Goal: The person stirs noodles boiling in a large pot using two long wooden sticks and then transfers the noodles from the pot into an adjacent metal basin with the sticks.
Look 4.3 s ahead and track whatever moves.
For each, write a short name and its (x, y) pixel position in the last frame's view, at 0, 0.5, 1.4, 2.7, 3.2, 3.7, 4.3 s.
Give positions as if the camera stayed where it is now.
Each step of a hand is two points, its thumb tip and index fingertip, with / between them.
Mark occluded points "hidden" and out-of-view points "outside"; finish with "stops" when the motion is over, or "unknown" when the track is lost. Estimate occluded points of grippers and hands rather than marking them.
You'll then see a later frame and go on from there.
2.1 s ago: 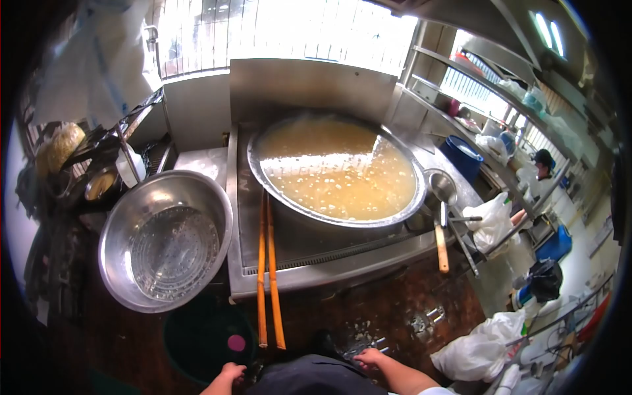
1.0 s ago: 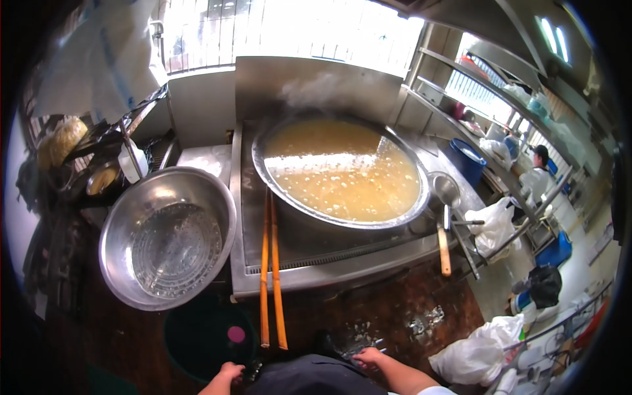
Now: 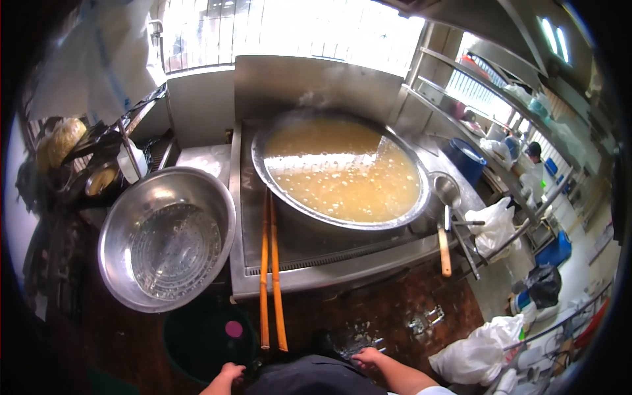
left hand: (244, 365)/(242, 370) (244, 365)/(242, 369) (243, 365)/(241, 370) (283, 330)/(281, 330) (284, 337)/(281, 334) (256, 321)/(247, 309) (264, 304)/(269, 306)

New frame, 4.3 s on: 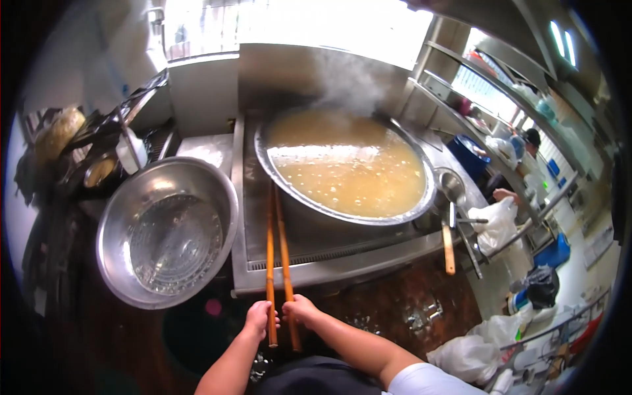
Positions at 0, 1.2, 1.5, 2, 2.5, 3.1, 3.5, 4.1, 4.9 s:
long wooden stick: (271, 265) (232, 219) (274, 175) (266, 174) (302, 191) (317, 188) (305, 202) (192, 235) (108, 314)
long wooden stick: (286, 269) (372, 222) (441, 197) (412, 195) (383, 199) (377, 193) (365, 193) (262, 163) (255, 178)
mass of yellow noodles: hidden hidden hidden hidden (352, 164) (345, 160) (327, 159) (216, 163) (190, 207)
left hand: (267, 299)/(272, 301) (227, 288)/(225, 269) (246, 221)/(251, 220) (252, 183)/(242, 185) (286, 208)/(280, 212) (302, 214)/(300, 220) (293, 232)/(298, 238) (191, 265)/(199, 265) (101, 343)/(99, 336)
right hand: (282, 305)/(283, 302) (398, 260)/(392, 269) (459, 212)/(462, 219) (407, 199)/(412, 203) (386, 206)/(389, 218) (386, 205)/(388, 217) (378, 206)/(383, 217) (269, 163)/(294, 174) (253, 178)/(269, 173)

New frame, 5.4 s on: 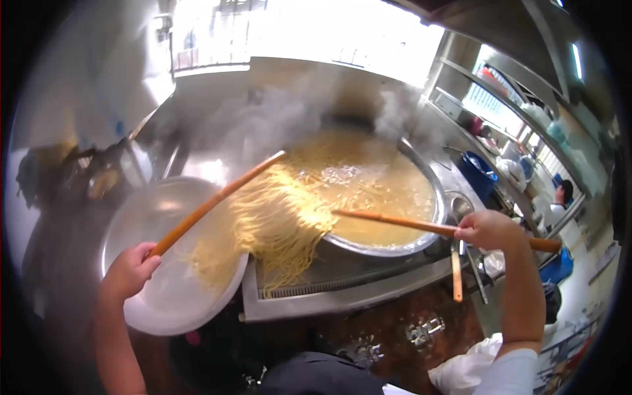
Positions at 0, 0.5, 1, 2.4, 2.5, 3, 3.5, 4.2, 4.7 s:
long wooden stick: (183, 228) (277, 197) (292, 227) (188, 213) (225, 184) (275, 180) (279, 220) (138, 327) (88, 307)
long wooden stick: (444, 230) (361, 221) (361, 221) (432, 212) (440, 221) (361, 214) (357, 214) (209, 248) (300, 216)
mass of yellow noodles: (272, 222) (307, 201) (293, 200) (280, 218) (289, 212) (303, 211) (283, 212) (216, 235) (223, 262)
left hand: (156, 260)/(156, 254) (277, 203)/(274, 201) (289, 245)/(288, 250) (145, 253)/(143, 247) (192, 209)/(187, 205) (279, 184)/(274, 182) (274, 234)/(275, 239) (136, 346)/(135, 348) (84, 350)/(79, 341)
right hand: (458, 234)/(463, 234) (365, 224)/(368, 229) (366, 225)/(363, 233) (439, 213)/(440, 213) (444, 223)/(445, 223) (367, 218)/(366, 221) (363, 219)/(361, 222) (190, 258)/(195, 253) (310, 215)/(318, 213)

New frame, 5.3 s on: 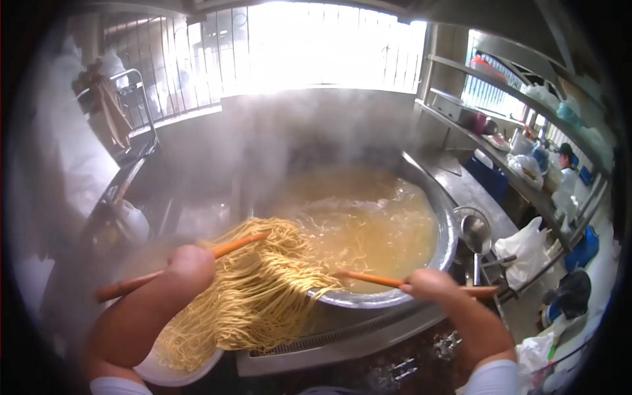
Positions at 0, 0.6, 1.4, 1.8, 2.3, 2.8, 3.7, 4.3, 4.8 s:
long wooden stick: (193, 260) (269, 291) (132, 366) (105, 390) (146, 272) (241, 245) (288, 295) (196, 344) outside
long wooden stick: (415, 286) (356, 276) (176, 302) (217, 310) (465, 246) (413, 256) (371, 287) (262, 332) (174, 331)
mass of yellow noodles: (247, 294) (259, 282) (172, 336) (165, 346) (214, 315) (266, 286) (260, 287) (194, 323) (147, 351)
left hand: (203, 267)/(201, 263) (265, 301)/(263, 306) (134, 374)/(136, 375) unknown
right hand: (404, 286)/(406, 286) (365, 281)/(365, 281) (156, 309)/(163, 304) (214, 313)/(228, 308) (465, 248)/(470, 250) (405, 256)/(406, 257) (371, 287)/(371, 287) (250, 332)/(263, 328) (161, 340)/(169, 333)

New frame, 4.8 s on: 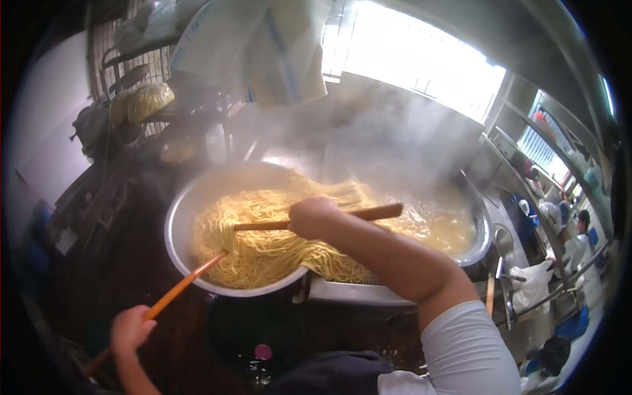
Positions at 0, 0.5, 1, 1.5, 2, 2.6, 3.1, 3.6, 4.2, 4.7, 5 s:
long wooden stick: (168, 298) (202, 267) (313, 183) (362, 185) (335, 231) (169, 314) (223, 345) (314, 283) (211, 280) (170, 311) (161, 305)
long wooden stick: (314, 220) (435, 224) (515, 251) (446, 237) (448, 209) (396, 214) (470, 289) (379, 270) (388, 229) (418, 240) (435, 280)
mass of yellow noodles: (269, 237) (298, 232) (342, 225) (346, 231) (320, 224) (295, 238) (294, 238) (290, 230) (278, 230) stops
left hand: (154, 325)/(148, 316) (147, 321)/(146, 311) (308, 189)/(301, 185) (367, 192)/(360, 189) (324, 248)/(324, 250) (152, 344)/(148, 338) (198, 375)/(198, 372) (306, 304)/(302, 303) (207, 292)/(198, 287) (150, 348)/(144, 338) (146, 346)/(139, 333)
right hand: (297, 226)/(302, 223) (448, 227)/(448, 227) (518, 252)/(518, 250) (445, 233)/(443, 236) (448, 207)/(446, 208) (386, 218)/(392, 216) (484, 290)/(486, 294) (390, 284)/(383, 292) (384, 230)/(386, 232) (435, 243)/(433, 240) (464, 279)/(461, 276)

